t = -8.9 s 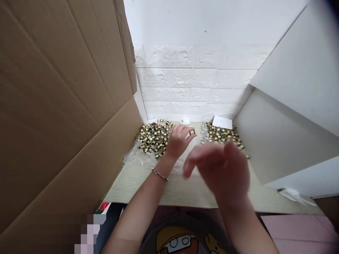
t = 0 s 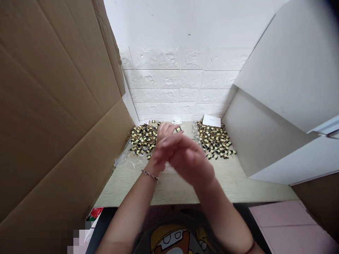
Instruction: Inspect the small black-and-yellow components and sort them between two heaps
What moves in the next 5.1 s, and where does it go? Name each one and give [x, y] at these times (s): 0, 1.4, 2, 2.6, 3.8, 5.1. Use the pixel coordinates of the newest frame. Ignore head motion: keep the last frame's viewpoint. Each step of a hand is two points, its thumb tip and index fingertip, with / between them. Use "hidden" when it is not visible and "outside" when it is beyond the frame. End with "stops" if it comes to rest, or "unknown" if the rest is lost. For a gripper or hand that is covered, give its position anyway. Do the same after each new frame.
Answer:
small black-and-yellow component: [179, 130] [175, 127] [178, 129] [179, 130] [172, 133] [187, 110]
left hand: [182, 132]/[180, 128] [180, 129]/[177, 124] [182, 131]/[180, 126] [183, 132]/[181, 128] [176, 136]/[174, 139] [185, 104]/[191, 111]
right hand: [181, 155]/[160, 151] [181, 124]/[180, 126] [183, 123]/[183, 129] [182, 125]/[182, 128] [174, 133]/[173, 137] [199, 111]/[188, 107]

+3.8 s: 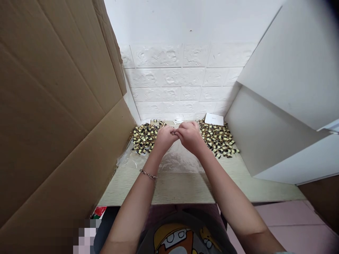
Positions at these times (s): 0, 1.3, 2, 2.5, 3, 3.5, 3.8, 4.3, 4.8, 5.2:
small black-and-yellow component: [174, 132] [190, 108] [187, 111] [189, 113] [182, 111] [186, 108] [185, 108] [184, 108] [183, 107] [178, 107]
left hand: [178, 135]/[176, 138] [188, 102]/[194, 109] [188, 111]/[189, 117] [191, 114]/[190, 120] [191, 116]/[184, 111] [186, 109]/[185, 106] [186, 110]/[185, 106] [184, 109]/[184, 106] [183, 108]/[182, 106] [184, 109]/[179, 106]
right hand: [176, 132]/[175, 136] [203, 109]/[191, 105] [197, 117]/[188, 114] [198, 117]/[190, 119] [210, 97]/[201, 101] [199, 97]/[193, 117] [194, 103]/[191, 119] [190, 107]/[186, 118] [186, 111]/[184, 120] [186, 111]/[188, 120]

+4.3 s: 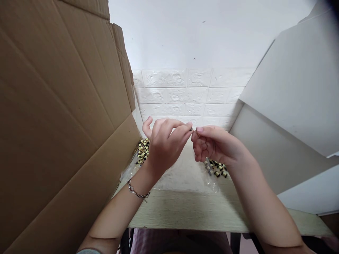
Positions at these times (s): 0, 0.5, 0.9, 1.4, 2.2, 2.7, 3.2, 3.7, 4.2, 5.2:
small black-and-yellow component: [191, 130] [189, 129] [184, 128] [185, 127] [186, 133] [189, 135] [188, 135] [188, 134] [188, 131] [190, 131]
left hand: [191, 131]/[190, 128] [190, 130]/[188, 128] [191, 130]/[185, 127] [193, 132]/[188, 125] [188, 128]/[191, 132] [190, 132]/[193, 136] [189, 132]/[193, 136] [189, 129]/[192, 135] [185, 124]/[190, 130] [191, 129]/[195, 133]
right hand: [196, 130]/[193, 141] [192, 134]/[190, 142] [192, 133]/[194, 141] [193, 129]/[195, 137] [196, 129]/[196, 136] [197, 127]/[197, 134] [193, 132]/[196, 138] [194, 132]/[200, 140] [200, 132]/[206, 141] [197, 133]/[190, 133]

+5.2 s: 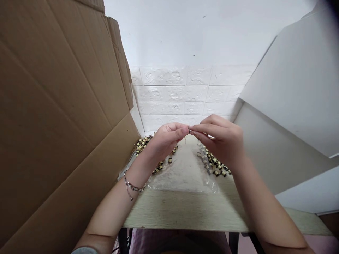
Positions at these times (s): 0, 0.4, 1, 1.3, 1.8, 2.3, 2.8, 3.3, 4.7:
small black-and-yellow component: [189, 131] [189, 131] [188, 131] [188, 132] [190, 132] [186, 129] [182, 126] [181, 126] [184, 128]
left hand: [189, 128]/[193, 132] [189, 128]/[192, 135] [187, 127]/[191, 132] [185, 127]/[192, 130] [185, 127]/[193, 132] [182, 123]/[188, 128] [187, 132]/[184, 123] [188, 131]/[184, 124] [191, 132]/[187, 127]
right hand: [195, 132]/[189, 132] [195, 131]/[188, 133] [196, 130]/[192, 127] [198, 128]/[194, 131] [200, 127]/[198, 133] [198, 126]/[197, 131] [193, 127]/[190, 130] [193, 127]/[192, 130] [193, 125]/[195, 131]

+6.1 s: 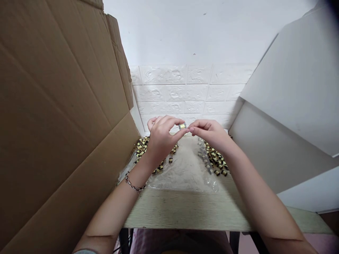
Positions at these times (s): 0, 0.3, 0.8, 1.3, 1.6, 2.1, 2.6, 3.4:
small black-and-yellow component: [182, 126] [181, 126] [175, 122] [181, 125] [182, 126] [182, 125] [183, 126] [187, 128]
left hand: [189, 130]/[184, 125] [187, 128]/[183, 125] [183, 124]/[177, 122] [187, 126]/[181, 125] [188, 127]/[182, 126] [188, 126]/[182, 125] [189, 127]/[183, 126] [193, 130]/[187, 127]
right hand: [190, 129]/[188, 131] [192, 127]/[191, 129] [197, 121]/[197, 123] [189, 125]/[187, 123] [189, 125]/[187, 124] [190, 124]/[187, 127] [191, 124]/[189, 128] [195, 124]/[197, 132]

